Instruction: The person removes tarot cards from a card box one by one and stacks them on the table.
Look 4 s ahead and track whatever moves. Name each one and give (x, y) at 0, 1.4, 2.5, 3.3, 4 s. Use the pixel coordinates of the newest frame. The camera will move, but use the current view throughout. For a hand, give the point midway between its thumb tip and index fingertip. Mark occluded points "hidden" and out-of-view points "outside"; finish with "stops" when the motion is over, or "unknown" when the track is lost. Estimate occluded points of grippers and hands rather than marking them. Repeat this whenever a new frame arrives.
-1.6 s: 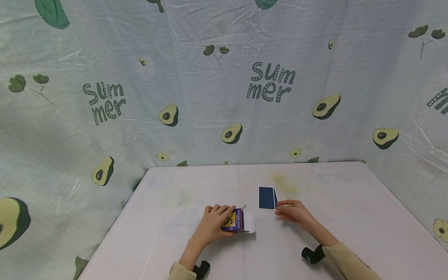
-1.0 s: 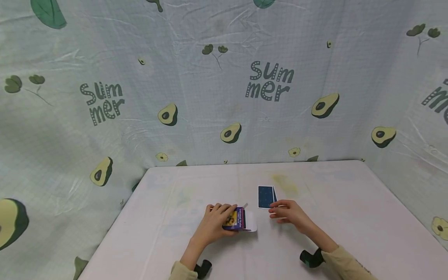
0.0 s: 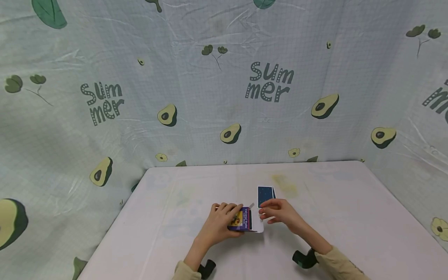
right hand: (258, 207) (251, 214) (252, 214) (261, 210) (269, 210)

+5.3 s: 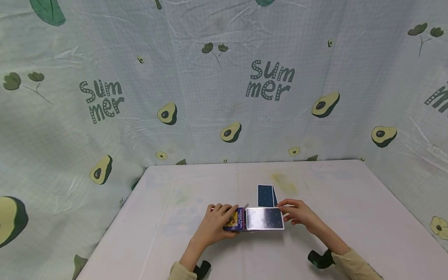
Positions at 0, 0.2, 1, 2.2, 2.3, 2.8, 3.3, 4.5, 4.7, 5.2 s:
blue-backed tarot card: (265, 219) (266, 218) (266, 213) (269, 199) (270, 196) (270, 192) (267, 192) stops

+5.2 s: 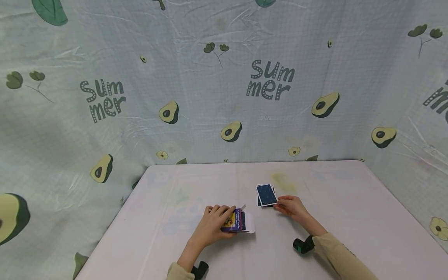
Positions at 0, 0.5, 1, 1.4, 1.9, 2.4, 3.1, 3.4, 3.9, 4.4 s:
right hand: (275, 201) (276, 202) (278, 201) (277, 202) (265, 207) (260, 209) (250, 211) (246, 214) (243, 217) (243, 217)

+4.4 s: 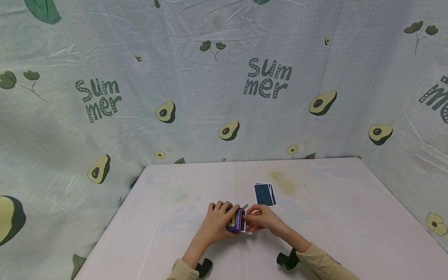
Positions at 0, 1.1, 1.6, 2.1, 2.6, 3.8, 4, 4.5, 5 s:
purple tarot card box: (235, 220) (235, 220) (234, 219) (232, 217) (231, 217) (226, 213) stops
blue-backed tarot card: (244, 222) (246, 222) (246, 221) (247, 219) (248, 218) (250, 214) (251, 211) (251, 206) (253, 198)
left hand: (236, 220) (236, 220) (235, 219) (233, 218) (233, 217) (228, 214) stops
right hand: (241, 216) (245, 216) (248, 212) (251, 210) (253, 208) (260, 202) (261, 201) (263, 199) (266, 197)

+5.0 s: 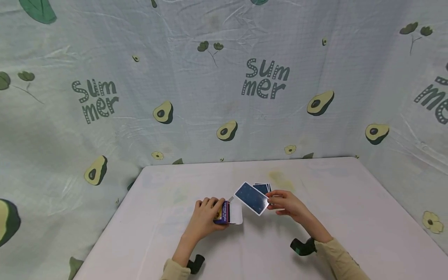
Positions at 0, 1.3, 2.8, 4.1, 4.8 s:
blue-backed tarot card: (252, 198) (263, 186) (264, 195) stops

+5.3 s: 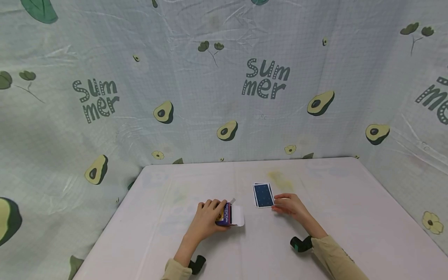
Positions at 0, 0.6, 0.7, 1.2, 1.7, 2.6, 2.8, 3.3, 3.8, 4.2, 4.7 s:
purple tarot card box: (224, 215) (225, 215) (226, 215) (228, 216) (233, 220) (236, 223) stops
left hand: (225, 214) (227, 215) (227, 216) (230, 217) (234, 220) (237, 223) (237, 223) (238, 225) stops
right hand: (272, 200) (267, 201) (266, 202) (260, 203) (255, 208) (247, 218) (246, 219) (244, 221) stops

